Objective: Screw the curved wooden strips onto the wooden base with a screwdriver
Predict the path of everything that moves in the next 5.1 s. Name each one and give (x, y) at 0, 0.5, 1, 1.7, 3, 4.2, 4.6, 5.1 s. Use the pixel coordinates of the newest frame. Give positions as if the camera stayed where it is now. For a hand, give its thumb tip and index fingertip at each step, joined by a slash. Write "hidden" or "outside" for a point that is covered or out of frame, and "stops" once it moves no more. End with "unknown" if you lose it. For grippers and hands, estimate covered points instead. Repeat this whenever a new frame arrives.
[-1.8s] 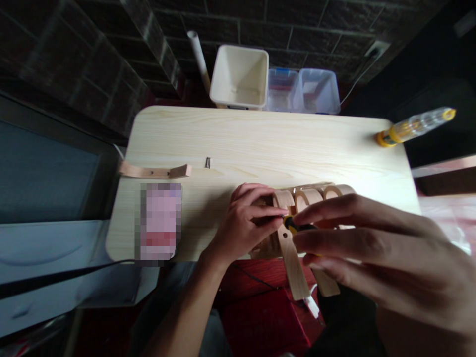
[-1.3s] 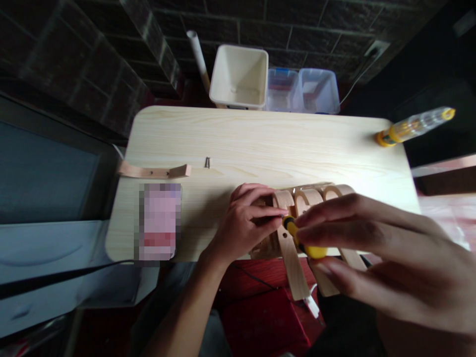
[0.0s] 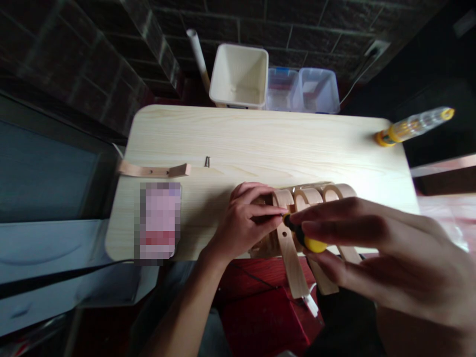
yellow and black screwdriver: (304, 236) (294, 222) (302, 228) (300, 238) (297, 234) (297, 237) (296, 236) (297, 232)
right hand: (316, 260)/(308, 249) (314, 265)/(294, 246) (328, 248)/(306, 239) (315, 268)/(305, 254) (317, 281)/(298, 275) (310, 272)/(296, 256) (312, 264)/(301, 255) (312, 273)/(298, 265)

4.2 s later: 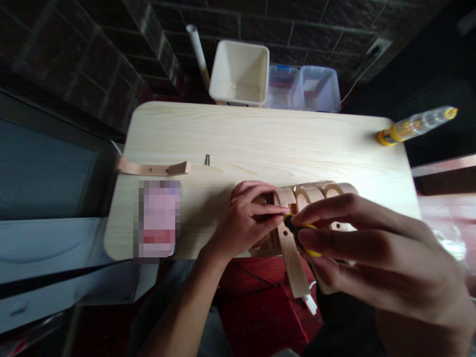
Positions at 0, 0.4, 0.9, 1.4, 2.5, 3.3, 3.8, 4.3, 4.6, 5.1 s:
yellow and black screwdriver: (300, 237) (299, 236) (300, 232) (300, 232) (306, 228) (304, 231) stops
right hand: (313, 273)/(300, 257) (315, 265)/(304, 255) (315, 273)/(302, 265) (311, 266)/(301, 253) (327, 245)/(307, 243) (321, 254)/(302, 250) (313, 252)/(295, 236) (318, 246)/(308, 235) (317, 259)/(305, 251) (319, 256)/(304, 256)

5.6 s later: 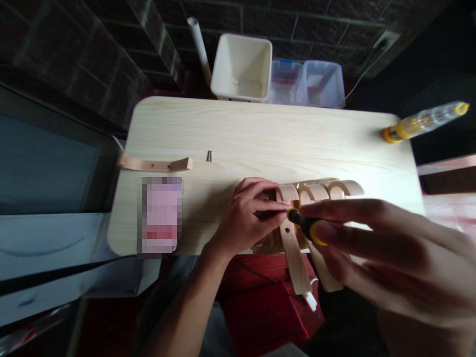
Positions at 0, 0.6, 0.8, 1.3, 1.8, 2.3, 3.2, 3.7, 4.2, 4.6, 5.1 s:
yellow and black screwdriver: (308, 226) (308, 222) (307, 226) (311, 231) (314, 222) (317, 218) (316, 215) (314, 214) (315, 214) (316, 214) (319, 212)
left hand: (284, 210)/(291, 208) (285, 211)/(289, 210) (285, 212)/(289, 211) (284, 211)/(290, 211) (286, 213)/(291, 209) (287, 214)/(290, 209) (290, 223)/(287, 206) (292, 223)/(289, 204) (291, 219)/(289, 204) (290, 222)/(292, 204) (286, 220)/(290, 204)

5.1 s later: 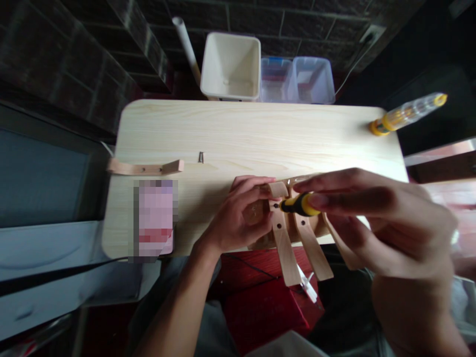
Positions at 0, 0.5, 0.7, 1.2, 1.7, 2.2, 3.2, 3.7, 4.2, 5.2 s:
yellow and black screwdriver: (301, 204) (302, 206) (299, 208) (299, 207) (300, 208) (299, 208) (297, 218) (297, 218) (297, 208) (298, 207)
left hand: (277, 215)/(280, 200) (274, 210)/(282, 201) (281, 216)/(284, 201) (284, 218)/(283, 199) (283, 212)/(282, 201) (279, 207)/(282, 203) stops
right hand: (334, 221)/(313, 216) (322, 225)/(313, 216) (317, 226)/(308, 218) (316, 229)/(310, 217) (314, 231)/(309, 218) (316, 232)/(308, 219) (306, 244)/(305, 244) (309, 244)/(306, 242) (311, 232)/(308, 231) (310, 232)/(307, 229)

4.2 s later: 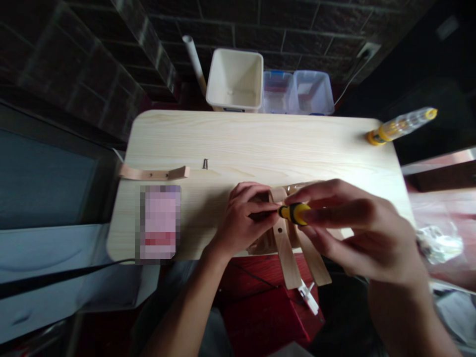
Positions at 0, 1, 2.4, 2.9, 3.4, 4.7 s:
right hand: (309, 236)/(304, 234) (308, 236)/(304, 233) (307, 231)/(295, 224) (304, 230)/(296, 227) (301, 230)/(299, 228) (298, 238)/(284, 216)

